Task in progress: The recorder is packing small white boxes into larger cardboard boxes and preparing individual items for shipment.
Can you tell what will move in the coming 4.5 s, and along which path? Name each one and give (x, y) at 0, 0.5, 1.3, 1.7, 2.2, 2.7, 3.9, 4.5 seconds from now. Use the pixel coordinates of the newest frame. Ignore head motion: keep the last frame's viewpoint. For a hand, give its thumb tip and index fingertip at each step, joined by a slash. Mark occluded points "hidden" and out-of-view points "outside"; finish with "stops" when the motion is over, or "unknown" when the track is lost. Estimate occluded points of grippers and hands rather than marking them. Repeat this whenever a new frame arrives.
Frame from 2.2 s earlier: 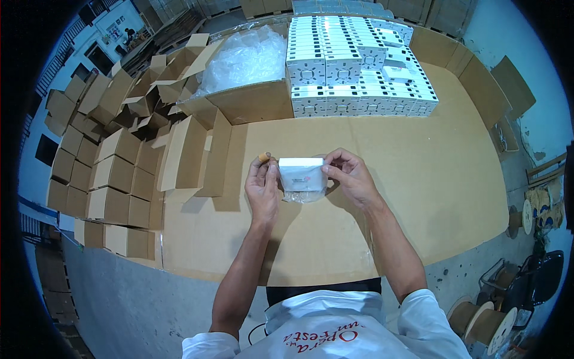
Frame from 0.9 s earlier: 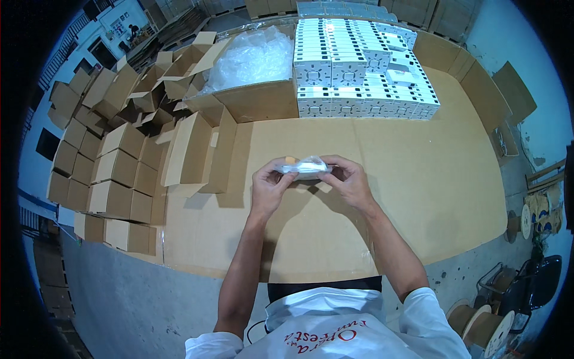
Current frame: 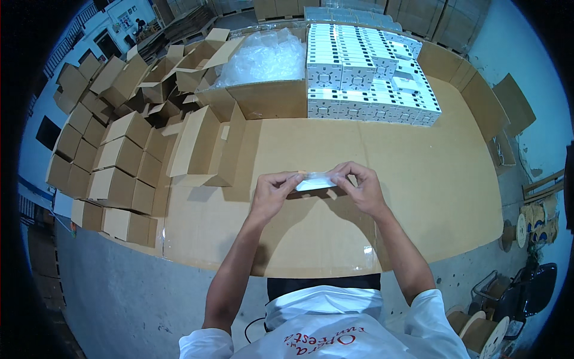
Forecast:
small white box in clear plastic bag: (315, 182) (317, 162) (321, 166) (325, 147) (224, 103) (220, 110) (226, 123) (224, 109)
left hand: (299, 177)/(303, 175) (296, 141)/(306, 150) (308, 163)/(309, 152) (288, 168)/(286, 151) (266, 178)/(267, 168) (259, 184)/(260, 175) (269, 180)/(271, 167) (288, 159)/(288, 151)
right hand: (334, 181)/(333, 180) (338, 154)/(328, 145) (331, 163)/(332, 153) (314, 149)/(314, 144) (198, 114)/(199, 109) (188, 125)/(191, 118) (202, 128)/(202, 124) (241, 109)/(239, 92)

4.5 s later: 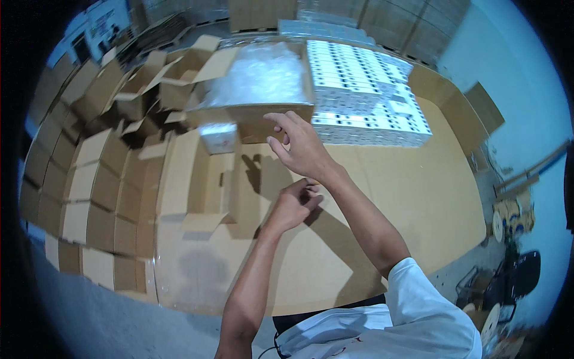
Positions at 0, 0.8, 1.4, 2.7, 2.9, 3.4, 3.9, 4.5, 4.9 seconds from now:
small white box with red logo: (401, 108) (406, 101) (410, 98) (422, 97) (424, 101) (380, 155) (338, 173) (338, 175) (335, 179)
left hand: (321, 201)/(317, 190) (364, 181)/(360, 171) (362, 180)/(360, 169) (359, 180)/(355, 170) (357, 184)/(353, 174) (346, 184)/(343, 173) (333, 184)/(331, 170) (331, 186)/(325, 167) (326, 190)/(324, 173)
right hand: (273, 141)/(269, 118) (418, 109)/(433, 102) (423, 101)/(435, 97) (427, 95)/(445, 93) (430, 98)/(450, 97) (383, 159)/(412, 148) (357, 189)/(371, 180) (362, 185)/(366, 171) (360, 189)/(360, 177)

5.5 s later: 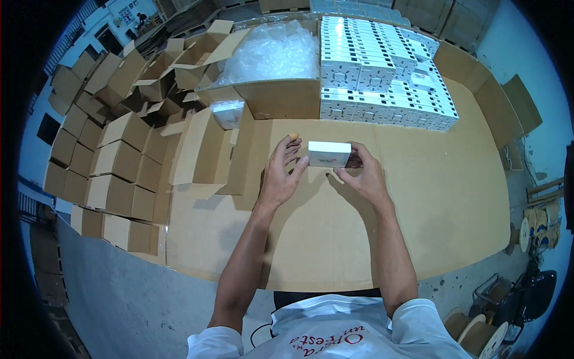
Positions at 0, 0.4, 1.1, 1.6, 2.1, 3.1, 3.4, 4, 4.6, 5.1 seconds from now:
clear plastic bag: hidden hidden (262, 45) (285, 60) (363, 134) (357, 152) (354, 157) (346, 169) (332, 181) (331, 184)
left hand: (307, 158)/(299, 139) (268, 60)/(258, 53) (250, 48)/(244, 47) (266, 81)/(257, 65) (354, 156)/(326, 122) (334, 156)/(310, 132) (331, 156)/(313, 132) (331, 162)/(316, 134) (310, 169)/(305, 150) (309, 172)/(305, 152)
right hand: (338, 169)/(347, 147) (357, 153)/(366, 133) (380, 142)/(386, 128) (384, 149)/(395, 127) (356, 159)/(369, 142) (365, 157)/(369, 144) (361, 160)/(365, 144) (364, 162)/(372, 142) (357, 177)/(359, 170) (355, 178)/(358, 170)

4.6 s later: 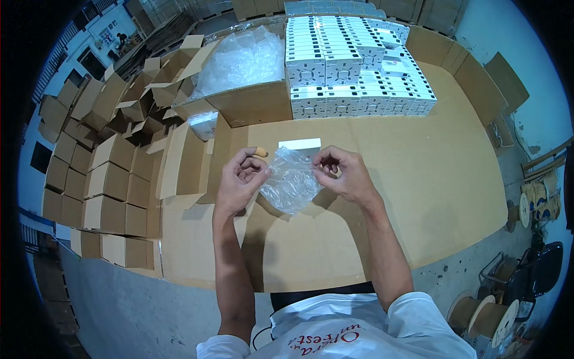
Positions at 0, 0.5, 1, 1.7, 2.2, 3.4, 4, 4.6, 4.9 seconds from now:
clear plastic bag: (291, 180) (290, 183) (291, 187) (294, 200) (297, 204) (298, 201) (293, 200) (286, 183) (281, 179)
left hand: (268, 172)/(262, 154) (267, 175)/(262, 156) (271, 184)/(264, 162) (282, 192)/(282, 178) (286, 189)/(286, 179) (277, 181)/(279, 173) (278, 180)/(277, 169) (280, 199)/(268, 161) (276, 193)/(275, 173)
right hand: (316, 174)/(317, 166) (313, 175)/(314, 167) (312, 176)/(313, 171) (305, 189)/(303, 185) (305, 186)/(301, 181) (309, 177)/(318, 183) (303, 186)/(311, 183) (306, 182)/(308, 179) (305, 176)/(298, 161)

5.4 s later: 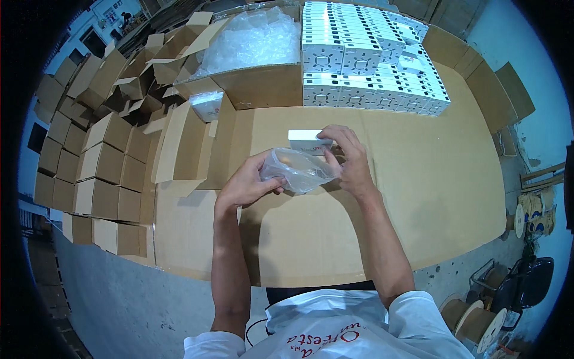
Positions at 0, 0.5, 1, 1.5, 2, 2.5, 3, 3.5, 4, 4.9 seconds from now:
small white box with red logo: (309, 141) (348, 112) (332, 120) (319, 132) (311, 140) (311, 143) (306, 149) (302, 133) (304, 141) (314, 148)
clear plastic bag: (299, 170) (289, 155) (290, 157) (285, 157) (288, 161) (293, 162) (296, 166) (306, 154) (307, 155) (314, 147)
left hand: (285, 181)/(287, 164) (280, 169)/(277, 149) (281, 169)/(278, 149) (281, 170)/(277, 150) (286, 170)/(283, 149) (287, 172)/(286, 152) (296, 168)/(294, 148) (296, 145)/(297, 136) (284, 136)/(296, 133) (284, 139)/(290, 131)
right hand: (326, 152)/(322, 137) (361, 131)/(367, 128) (351, 136)/(358, 129) (340, 142)/(349, 134) (333, 146)/(341, 138) (332, 147)/(342, 139) (326, 152)/(335, 145) (326, 148)/(330, 134) (326, 144)/(329, 134) (342, 137)/(338, 133)

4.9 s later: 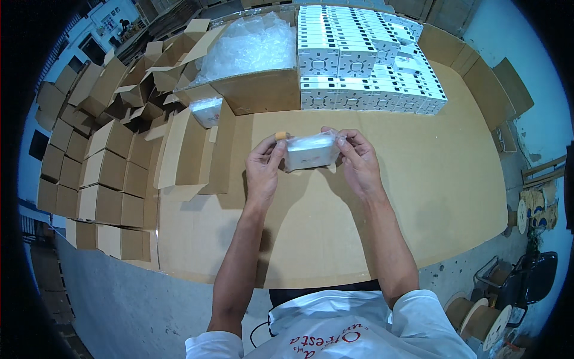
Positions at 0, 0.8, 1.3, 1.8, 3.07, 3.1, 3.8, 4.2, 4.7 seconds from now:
small white box with red logo: (311, 152) (312, 162) (311, 163) (310, 156) (313, 169) (313, 169) (296, 187) (233, 152) (167, 141)
clear plastic bag: (311, 150) (312, 164) (311, 163) (310, 153) (313, 169) (313, 169) (296, 187) (233, 152) (167, 141)
left hand: (282, 143)/(288, 135) (296, 167)/(300, 156) (296, 168)/(300, 157) (290, 147)/(293, 146) (305, 162)/(300, 146) (306, 162)/(301, 146) (284, 187)/(281, 178) (257, 200)/(254, 187) (249, 199)/(249, 190)
right hand: (338, 140)/(334, 136) (330, 163)/(322, 155) (326, 166)/(319, 163) (328, 143)/(325, 128) (319, 160)/(321, 152) (320, 160)/(321, 152) (304, 178)/(307, 181) (244, 155)/(246, 152) (175, 140)/(173, 133)

